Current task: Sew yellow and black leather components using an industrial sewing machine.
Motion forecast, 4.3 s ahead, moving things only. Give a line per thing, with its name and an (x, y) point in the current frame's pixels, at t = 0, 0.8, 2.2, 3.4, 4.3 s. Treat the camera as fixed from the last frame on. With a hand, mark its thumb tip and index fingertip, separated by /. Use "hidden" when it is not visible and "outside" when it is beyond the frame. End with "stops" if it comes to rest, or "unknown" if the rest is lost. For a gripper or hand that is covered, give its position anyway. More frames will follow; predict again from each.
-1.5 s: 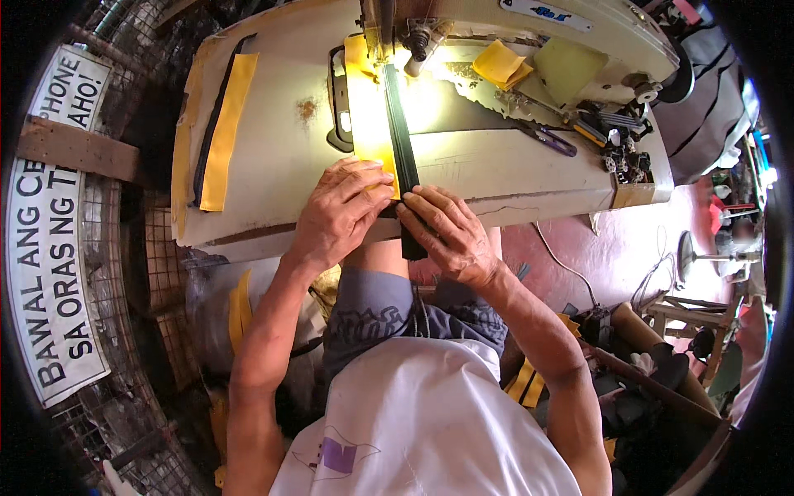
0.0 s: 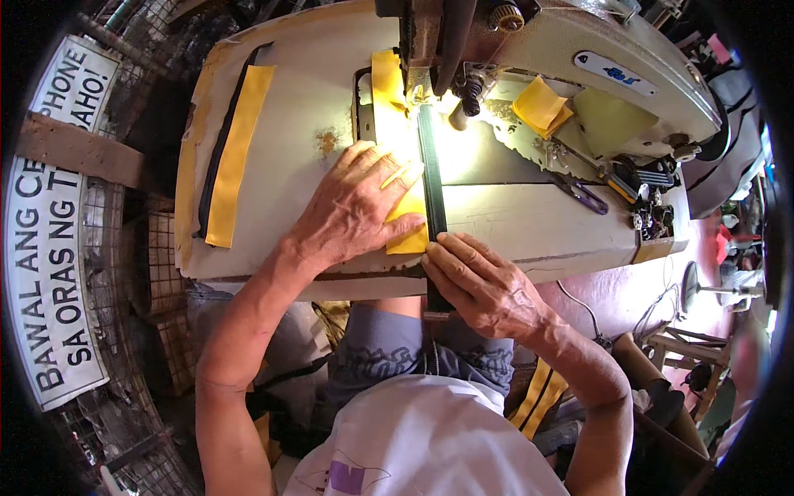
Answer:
yellow leather strip with black zipper: (406, 155) (402, 117) (389, 70) (348, 89) (308, 143)
left hand: (423, 218)/(417, 166) (398, 195)/(414, 167) (400, 130)/(404, 109) (305, 28)/(297, 22) (382, 170)/(399, 149)
right hand: (453, 299)/(434, 259) (447, 249)/(425, 205) (729, 90)/(724, 74) (710, 174)/(718, 167) (413, 198)/(414, 164)

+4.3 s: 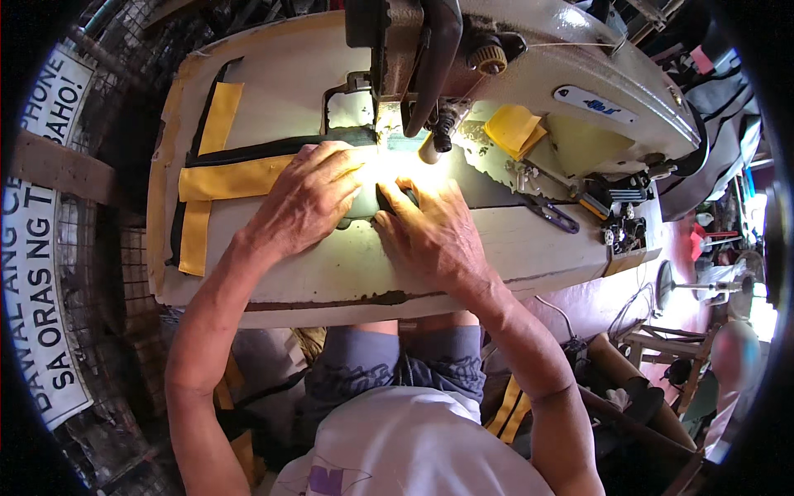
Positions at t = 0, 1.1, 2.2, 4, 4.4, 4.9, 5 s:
yellow leather strip with black zipper: (202, 161) (202, 161) (284, 263) (288, 234) (274, 247) (295, 248) (313, 246)
yellow leather strip with black zipper: (275, 170) (264, 145) (278, 139) stops
plain yellow leather strip: hidden hidden hidden (219, 355) (195, 352) (147, 185) (277, 195)
left hand: (351, 194)/(368, 172) (361, 171)/(366, 141) (329, 216)/(337, 191) (230, 327)/(221, 322) (190, 329)/(190, 329) (161, 227)/(155, 198) (284, 196)/(306, 168)
right hand: (383, 222)/(384, 188) (442, 234)/(448, 205) (450, 225)/(452, 206) (416, 243)/(409, 207) (402, 253)/(401, 215) (396, 261)/(398, 221) (394, 264)/(396, 221)

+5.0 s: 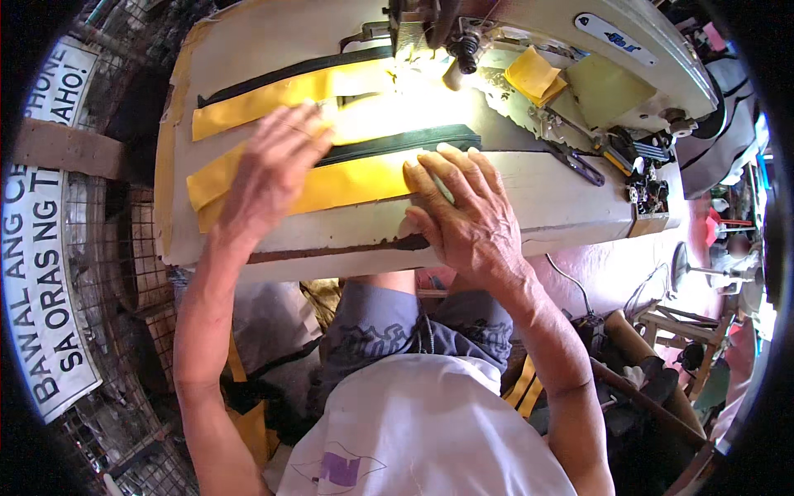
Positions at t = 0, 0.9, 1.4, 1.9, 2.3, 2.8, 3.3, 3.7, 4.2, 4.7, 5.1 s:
yellow leather strip with black zipper: (329, 181) (341, 192) (333, 193) (327, 194) (327, 195) (325, 193) (325, 194) (324, 191) (321, 192) (314, 185) (311, 178)
left hand: (299, 144)/(322, 114) (365, 158)/(375, 135) (374, 163)/(397, 138) (370, 167)/(396, 142) (369, 170)/(395, 144) (379, 164)/(401, 143) (377, 174)/(403, 150) (385, 171)/(405, 147) (383, 172)/(402, 144) (377, 165)/(396, 139) (371, 157)/(394, 137)
right hand: (415, 212)/(417, 166) (409, 223)/(413, 172) (412, 223)/(416, 170) (449, 177)/(441, 154) (441, 176)/(438, 156) (451, 189)/(437, 156) (449, 191)/(436, 155) (448, 194)/(431, 154) (446, 191)/(431, 152) (429, 185)/(415, 145) (426, 177)/(411, 138)

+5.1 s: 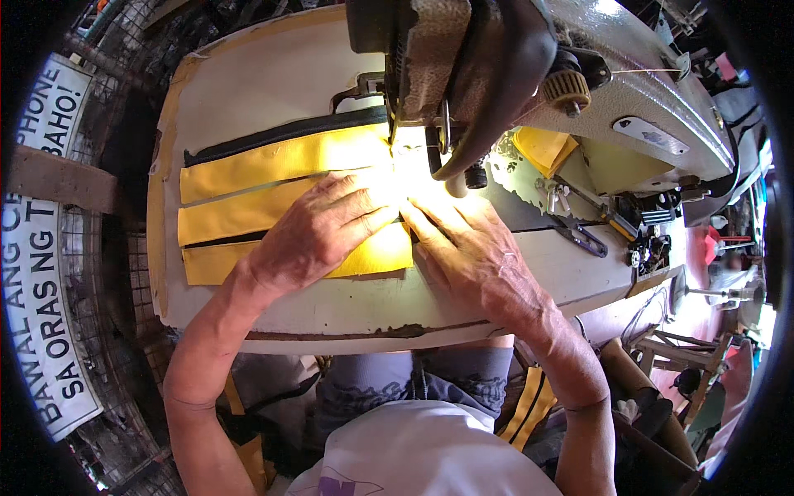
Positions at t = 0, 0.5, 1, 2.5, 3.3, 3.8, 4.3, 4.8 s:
yellow leather strip with black zipper: (305, 249) (303, 241) (303, 228) (288, 211) (288, 211) (289, 210) (293, 216) (447, 262)
plain yellow leather strip: (288, 202) (285, 192) (286, 181) (279, 170) (282, 165) (284, 163) (280, 167) (391, 269)
black sewing machine handwheel: hidden hidden hidden (732, 163) (730, 168) (733, 163) (726, 159) (732, 179)
left hand: (368, 231)/(392, 210) (371, 224)/(391, 200) (365, 214)/(386, 191) (365, 195)/(386, 173) (366, 190)/(386, 169) (363, 190)/(389, 170) (368, 184)/(385, 167) (397, 211)/(394, 193)
right hand: (424, 254)/(411, 213) (432, 245)/(414, 202) (430, 234)/(417, 191) (740, 147)/(741, 126) (740, 165)/(742, 146) (730, 152)/(730, 121) (726, 182)/(715, 170) (539, 256)/(545, 229)

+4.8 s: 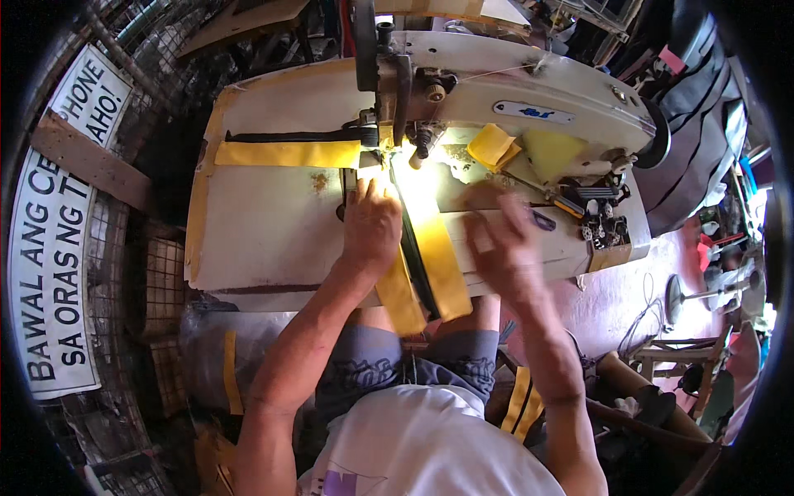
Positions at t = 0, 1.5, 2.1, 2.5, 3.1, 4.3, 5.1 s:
yellow leather strip with black zipper: (432, 248) (418, 234) (419, 238) (420, 241) (419, 239) (415, 215) (411, 196)
plain yellow leather strip: (387, 254) (380, 232) (379, 242) (383, 248) (383, 244) (382, 221) (377, 200)
left hand: (392, 208)/(390, 195) (358, 288)/(383, 243) (366, 281)/(388, 249) (376, 288)/(391, 254) (367, 263)/(386, 242) (387, 228)/(391, 210) (383, 215)/(389, 193)
right hand: (495, 224)/(495, 200) (408, 273)/(404, 243) (407, 285)/(406, 258) (410, 292)/(403, 258) (410, 292)/(405, 257) (411, 270)/(401, 235) (405, 234)/(397, 205)

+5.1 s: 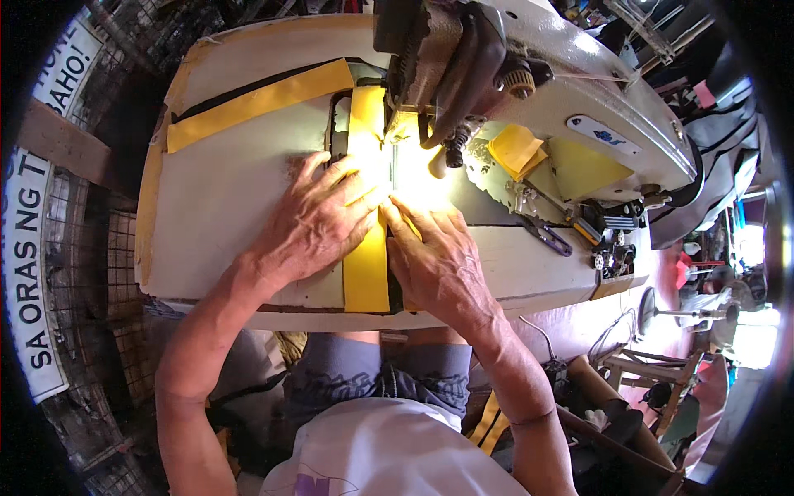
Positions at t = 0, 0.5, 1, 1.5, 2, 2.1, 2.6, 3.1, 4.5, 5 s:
yellow leather strip with black zipper: (413, 205) (417, 193) (417, 193) (417, 193) (417, 193) (417, 193) (417, 193) (427, 213) (425, 206) (423, 203)
yellow leather strip with black zipper: (261, 98) (251, 99) (275, 160) (248, 179) (244, 182) (236, 182) (197, 172) stops
thread snips: (547, 236) (547, 236) (438, 229) (362, 98) (361, 87) (340, 93) (528, 239) (539, 254) stops
left hand: (371, 216)/(381, 189) (346, 81)/(346, 47) (332, 73)/(327, 69) (332, 77)/(322, 70) (334, 79)/(324, 72) (315, 75)/(307, 66) (326, 105)/(329, 73) (363, 288)/(379, 271) (373, 291)/(386, 278) (375, 237)/(385, 214)
right hand: (396, 243)/(390, 207) (550, 255)/(554, 230) (452, 252)/(454, 221) (364, 117)/(379, 110) (364, 105)/(376, 104) (349, 124)/(360, 113) (524, 255)/(530, 227) (403, 319)/(398, 290) (406, 314)/(396, 292) (411, 325)/(398, 290)

